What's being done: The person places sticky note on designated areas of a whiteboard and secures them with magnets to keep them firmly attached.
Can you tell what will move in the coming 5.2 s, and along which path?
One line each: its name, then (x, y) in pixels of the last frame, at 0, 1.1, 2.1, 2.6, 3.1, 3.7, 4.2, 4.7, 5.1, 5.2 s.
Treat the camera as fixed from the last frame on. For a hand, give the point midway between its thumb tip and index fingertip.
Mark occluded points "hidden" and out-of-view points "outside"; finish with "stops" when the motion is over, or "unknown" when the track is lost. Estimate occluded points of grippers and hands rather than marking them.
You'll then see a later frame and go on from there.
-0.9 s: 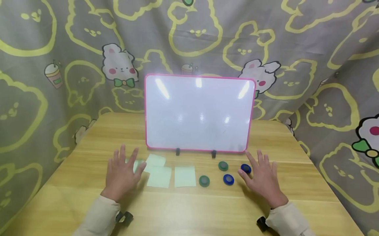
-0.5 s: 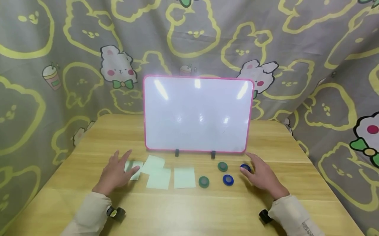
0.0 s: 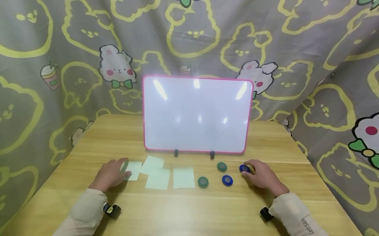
pale green sticky note: (133, 170) (130, 174) (128, 169) (128, 164) (129, 158) (131, 152) (133, 147) (137, 141) (139, 138) (140, 138)
blue round magnet: (245, 169) (245, 170) (247, 166) (248, 163) (248, 157) (247, 151) (244, 146) (241, 141) (240, 137) (239, 136)
left hand: (128, 167) (124, 174) (121, 166) (121, 161) (122, 157) (124, 149) (125, 143) (129, 139) (131, 135) (131, 135)
right hand: (244, 169) (246, 173) (248, 167) (248, 163) (249, 159) (249, 152) (246, 148) (244, 143) (242, 138) (241, 137)

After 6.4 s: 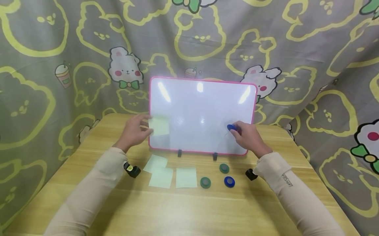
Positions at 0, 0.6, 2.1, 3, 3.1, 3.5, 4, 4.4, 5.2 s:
pale green sticky note: (159, 125) (162, 122) (166, 111) (168, 108) (168, 108) (170, 106) stops
blue round magnet: (232, 127) (224, 125) (208, 114) (198, 107) (197, 106) (193, 104) (189, 103) (185, 101) (175, 98)
left hand: (151, 123) (153, 120) (158, 109) (160, 106) (160, 105) (161, 104) stops
right hand: (232, 130) (225, 128) (209, 116) (199, 110) (198, 109) (194, 106) (191, 105) (187, 102) (178, 98)

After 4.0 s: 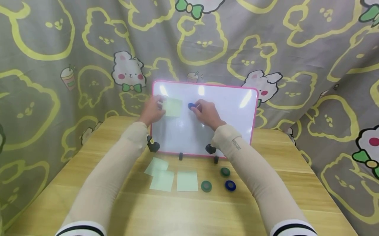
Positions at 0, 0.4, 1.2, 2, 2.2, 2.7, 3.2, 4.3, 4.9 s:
blue round magnet: (191, 106) (187, 104) (177, 101) (174, 96) stops
right hand: (192, 108) (189, 105) (180, 101) (177, 96) (177, 96) (179, 97) (179, 97) (188, 101) (201, 111)

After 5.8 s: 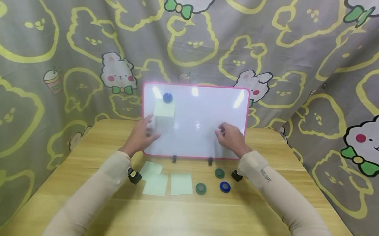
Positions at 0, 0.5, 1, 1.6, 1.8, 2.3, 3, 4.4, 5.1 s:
left hand: (156, 125) (153, 137) (151, 151) (150, 165) (150, 166) (150, 167) (148, 172) (144, 166) (142, 161)
right hand: (218, 131) (222, 143) (223, 151) (221, 162) (220, 165) (218, 170) (219, 172) (219, 169) (220, 173)

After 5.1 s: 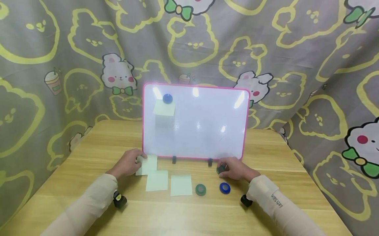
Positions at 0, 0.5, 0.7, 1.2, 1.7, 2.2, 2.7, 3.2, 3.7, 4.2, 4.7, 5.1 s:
pale green sticky note: (148, 165) (148, 161) (148, 160) (150, 159) (152, 157) (154, 156) (156, 155) (160, 153) (164, 151) (169, 147) (172, 145) (174, 143)
green round magnet: (221, 169) (221, 169) (221, 170) (218, 169) (217, 167) (217, 166) (216, 164) (216, 163) (216, 160) (216, 157) (215, 154) (215, 151)
left hand: (142, 162) (142, 159) (142, 158) (144, 158) (145, 156) (148, 154) (151, 153) (154, 151) (158, 149) (163, 145) (166, 142) (168, 141)
right hand: (220, 174) (221, 175) (221, 174) (223, 172) (222, 171) (222, 169) (222, 167) (221, 165) (221, 162) (221, 159) (221, 156) (220, 153)

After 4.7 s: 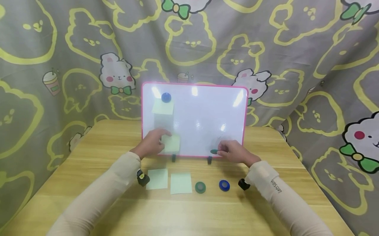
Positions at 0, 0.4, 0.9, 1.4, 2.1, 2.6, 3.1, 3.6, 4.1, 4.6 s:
pale green sticky note: (171, 144) (173, 141) (175, 139) (178, 136) (183, 132) (185, 129) (189, 127) (191, 125) (194, 124) (197, 121)
green round magnet: (214, 152) (214, 149) (214, 146) (214, 143) (214, 138) (214, 135) (213, 132) (213, 129) (212, 126) (210, 122)
left hand: (165, 141) (167, 139) (170, 137) (173, 134) (177, 130) (180, 127) (183, 124) (186, 122) (188, 122) (190, 120)
right hand: (220, 154) (219, 151) (219, 148) (219, 145) (219, 141) (218, 137) (217, 134) (217, 130) (216, 127) (213, 122)

